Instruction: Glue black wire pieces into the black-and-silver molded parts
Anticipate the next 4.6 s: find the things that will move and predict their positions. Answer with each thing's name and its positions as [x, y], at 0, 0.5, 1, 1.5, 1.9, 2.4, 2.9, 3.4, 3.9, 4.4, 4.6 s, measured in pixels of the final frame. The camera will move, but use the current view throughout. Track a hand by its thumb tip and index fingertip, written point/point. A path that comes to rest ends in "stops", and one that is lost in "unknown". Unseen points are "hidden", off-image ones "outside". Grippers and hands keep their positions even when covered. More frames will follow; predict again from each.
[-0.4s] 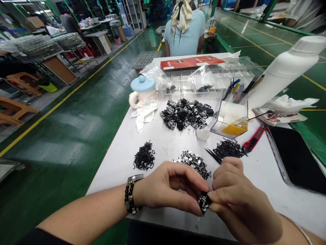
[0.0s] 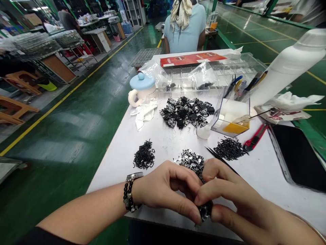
black-and-silver molded part: [205, 210] [203, 209] [203, 210] [202, 208] [195, 186] [195, 183] [193, 179] [194, 169] [196, 169] [195, 164] [194, 164]
short black wire piece: hidden hidden hidden hidden hidden hidden hidden [215, 167] [204, 169] hidden hidden
left hand: [199, 230]/[203, 208] [200, 216]/[203, 196] [204, 207]/[206, 201] [202, 211]/[202, 197] [189, 179]/[199, 176] [190, 177]/[200, 174] [189, 174]/[198, 171] [190, 169]/[198, 159] [192, 169]/[199, 157] [192, 165]/[198, 157] [191, 164]/[197, 157]
right hand: [211, 211]/[200, 210] [213, 206]/[207, 206] [210, 204]/[208, 206] [207, 204]/[201, 201] [240, 160]/[238, 159] [237, 156]/[236, 159] [243, 152]/[241, 155] [218, 164]/[220, 166] [208, 170]/[209, 173] [204, 169]/[201, 169] [205, 170]/[199, 166]

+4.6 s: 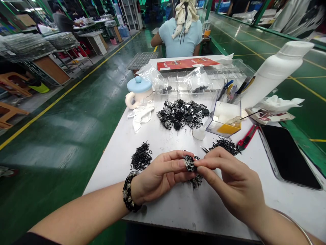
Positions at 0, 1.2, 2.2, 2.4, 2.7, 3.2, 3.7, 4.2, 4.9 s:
black-and-silver molded part: [191, 163] [192, 166] [191, 175] [190, 173] [189, 169] stops
small white glue bottle: [199, 133] [199, 133] [199, 133] [199, 133] [199, 133] [199, 133] [199, 133] [202, 134] [238, 151]
left hand: [187, 163]/[193, 156] [186, 161]/[194, 155] [187, 177]/[196, 172] [185, 174]/[195, 170] [189, 175]/[195, 167] [192, 176]/[191, 168] [190, 172]/[187, 164] [190, 173]/[188, 166] [188, 172]/[187, 167]
right hand: [201, 168]/[195, 165] [200, 171]/[194, 154] [195, 174]/[193, 173] [195, 171]/[192, 172] [195, 174]/[194, 169] [192, 167]/[200, 177] [202, 138]/[211, 126] [198, 136]/[208, 139] [228, 148]/[236, 150]

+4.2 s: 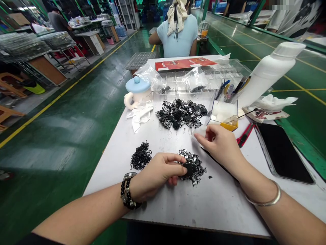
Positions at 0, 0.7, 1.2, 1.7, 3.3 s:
small white glue bottle: [200, 133] [234, 148] [231, 150] [233, 151] [196, 131]
right hand: [196, 135]/[207, 138] [226, 146]/[233, 148] [221, 150]/[230, 155] [225, 151]/[234, 156] [194, 136]/[201, 129]

